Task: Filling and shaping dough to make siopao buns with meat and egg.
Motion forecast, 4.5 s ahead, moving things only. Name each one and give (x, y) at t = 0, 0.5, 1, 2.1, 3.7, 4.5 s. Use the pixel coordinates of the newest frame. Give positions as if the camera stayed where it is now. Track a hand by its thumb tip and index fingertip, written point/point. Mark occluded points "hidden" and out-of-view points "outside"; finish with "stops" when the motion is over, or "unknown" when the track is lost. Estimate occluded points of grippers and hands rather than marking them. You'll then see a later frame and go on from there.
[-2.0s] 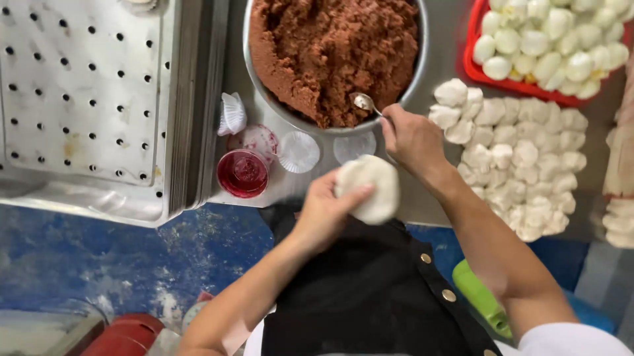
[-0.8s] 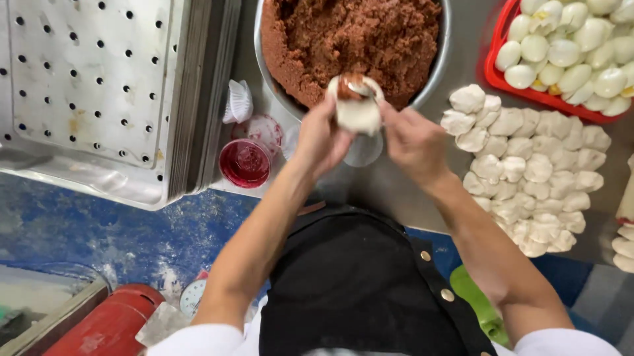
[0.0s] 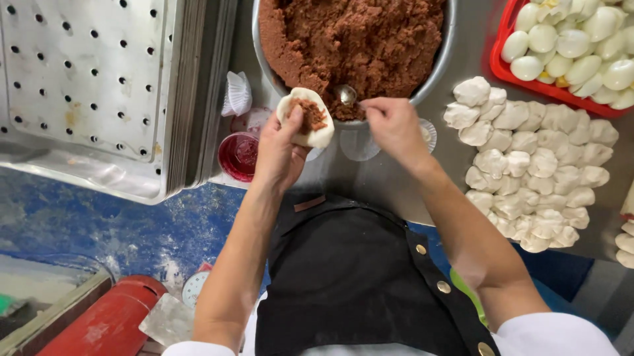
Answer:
metal spoon: (352, 98) (370, 93) (370, 95) (370, 97) (377, 104) (377, 104)
white dough piece: (305, 117) (319, 125) (321, 129) (333, 97) (323, 98) (344, 148)
left hand: (295, 109)/(304, 98) (310, 116)/(317, 106) (312, 120)/(321, 110) (334, 93)/(328, 79) (326, 94)/(319, 80) (350, 147)/(346, 130)
right hand: (373, 106)/(365, 100) (384, 112)/(378, 102) (395, 110)/(383, 104) (378, 116)/(376, 108) (562, 34)/(563, 29) (412, 179)/(422, 172)

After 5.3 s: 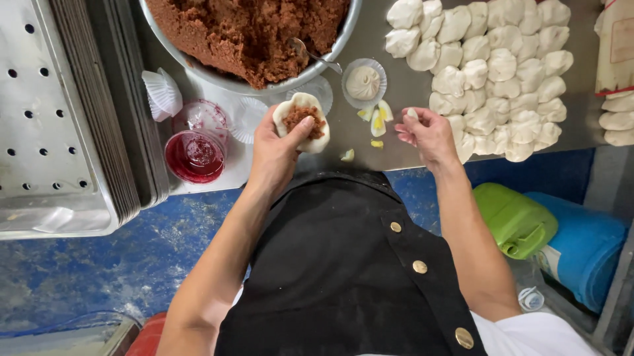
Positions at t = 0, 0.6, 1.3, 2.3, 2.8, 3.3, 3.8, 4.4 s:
white dough piece: (302, 122) (320, 132) (314, 122) (312, 119) (299, 101) (288, 96) (294, 104) (289, 106)
boiled egg wedge: (378, 121) (382, 119) (316, 126) (318, 125) (304, 104) (295, 101) (301, 109) (296, 110)
left hand: (309, 120)/(303, 105) (317, 120)/(323, 112) (322, 129)/(319, 104) (312, 131)/(311, 90) (300, 110)/(294, 80) (292, 110)/(280, 75) (298, 117)/(286, 82) (293, 117)/(283, 86)
right hand: (405, 117)/(402, 114) (387, 115)/(382, 105) (336, 139)/(330, 125) (347, 117)/(350, 116) (338, 138)/(331, 123) (365, 130)/(364, 116) (362, 160)/(367, 154) (368, 127)/(372, 118)

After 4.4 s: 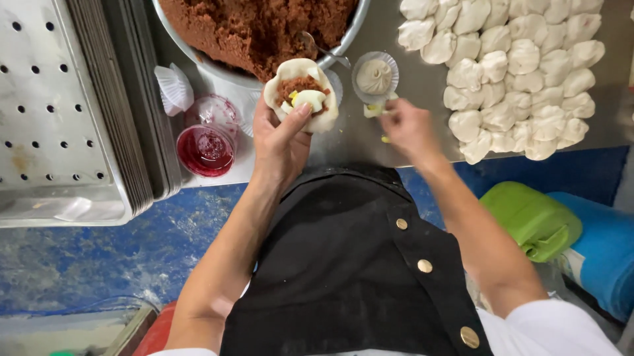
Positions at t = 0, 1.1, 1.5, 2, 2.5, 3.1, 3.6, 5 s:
white dough piece: (301, 95) (320, 102) (319, 92) (326, 103) (331, 115) (341, 123) (345, 128) (332, 109)
boiled egg wedge: (308, 100) (327, 108) (329, 101) (339, 115) (336, 124) (338, 128) hidden hidden
left hand: (305, 107)/(295, 74) (325, 115)/(315, 77) (329, 112)/(307, 73) (341, 125)/(321, 86) (344, 135)/(329, 95) (346, 136)/(341, 99) (347, 136)/(353, 105) (335, 114)/(328, 80)
right hand: (382, 118)/(387, 109) (376, 164)/(378, 170) (352, 123)/(354, 118) (360, 114)/(361, 111) (363, 125)/(370, 118) (363, 129)/(371, 121) (362, 129)/(367, 121) (352, 122)/(357, 112)

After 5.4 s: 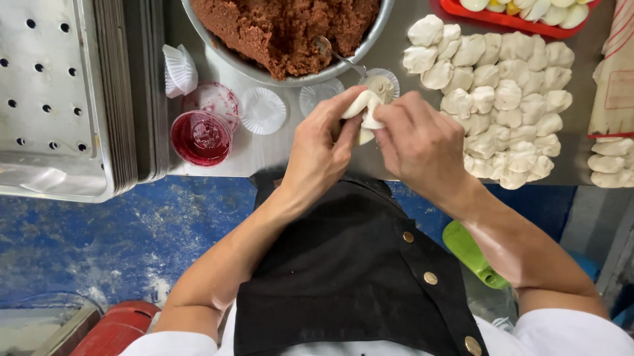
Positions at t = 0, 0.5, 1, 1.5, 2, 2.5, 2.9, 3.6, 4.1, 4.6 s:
white dough piece: (365, 112) (368, 116) (367, 125) (363, 133) (364, 142) (361, 141) (360, 138) (363, 126) (358, 131) (358, 116)
left hand: (361, 116)/(363, 88) (364, 119)/(365, 95) (329, 149)/(359, 86) (317, 149)/(368, 102) (321, 140)/(379, 117) (330, 124)/(385, 109) (336, 111)/(385, 100) (335, 102)/(378, 100) (331, 87)/(379, 107) (331, 86)/(368, 96)
right hand: (371, 123)/(380, 114) (373, 127)/(378, 109) (392, 132)/(391, 126) (390, 136)/(396, 126) (386, 142)/(398, 119) (382, 140)/(388, 119) (379, 138)/(383, 122) (381, 127)/(385, 114) (374, 130)/(384, 110) (370, 122)/(378, 109)

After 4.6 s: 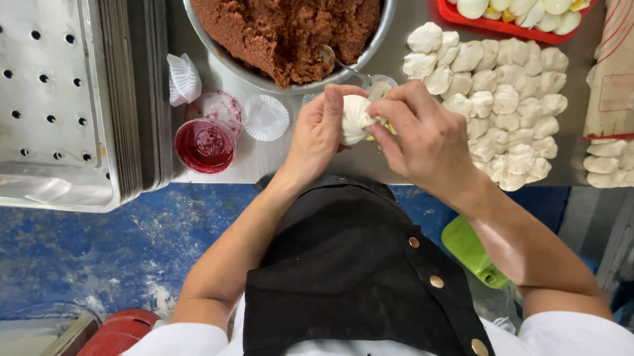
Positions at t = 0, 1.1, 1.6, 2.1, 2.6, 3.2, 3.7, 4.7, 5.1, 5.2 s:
white dough piece: (357, 119) (351, 117) (352, 124) (346, 126) (329, 126) (328, 113) (312, 113) stops
white dough piece: (419, 65) (419, 65) (419, 65) (419, 65) (419, 65) (419, 65) (419, 65) (443, 97) (351, 155) (350, 177)
left hand: (331, 90)/(366, 100) (325, 85)/(361, 100) (333, 87)/(362, 112) (324, 86)/(360, 101) (299, 90)/(347, 99) (285, 131)/(309, 131) (290, 136)/(301, 142) (308, 144)/(317, 142) (296, 73)/(364, 44) (283, 68)/(357, 28)
right hand: (369, 125)/(377, 112) (364, 131)/(371, 111) (366, 135)/(370, 127) (362, 136)/(367, 127) (329, 167)/(334, 105) (323, 130)/(331, 103) (365, 102)/(370, 86) (453, 103)/(457, 87) (362, 164)/(352, 108) (324, 166)/(355, 83)

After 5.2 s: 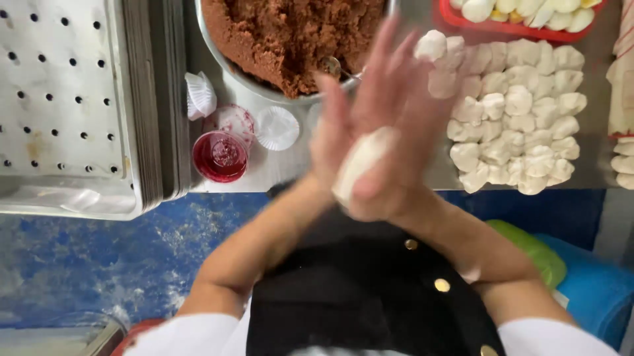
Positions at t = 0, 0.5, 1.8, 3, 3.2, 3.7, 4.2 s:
metal spoon: (337, 70) (337, 70) (337, 70) (286, 78) (291, 65) (312, 32) (303, 26)
white dough piece: (361, 163) (303, 138) (317, 150) (258, 100) (255, 99) (268, 29) (238, 102)
left hand: (297, 65)/(366, 26) (301, 55)/(349, 32) (317, 144)/(327, 140) (263, 97)/(263, 89) (258, 96)/(262, 86) (241, 22)/(265, 12) (224, 88)/(238, 80)
right hand: (336, 151)/(363, 69) (286, 108)/(310, 7) (348, 130)/(342, 107) (297, 76)/(292, 74) (312, 72)/(303, 72) (351, 78)/(338, 48) (327, 49)/(320, 35)

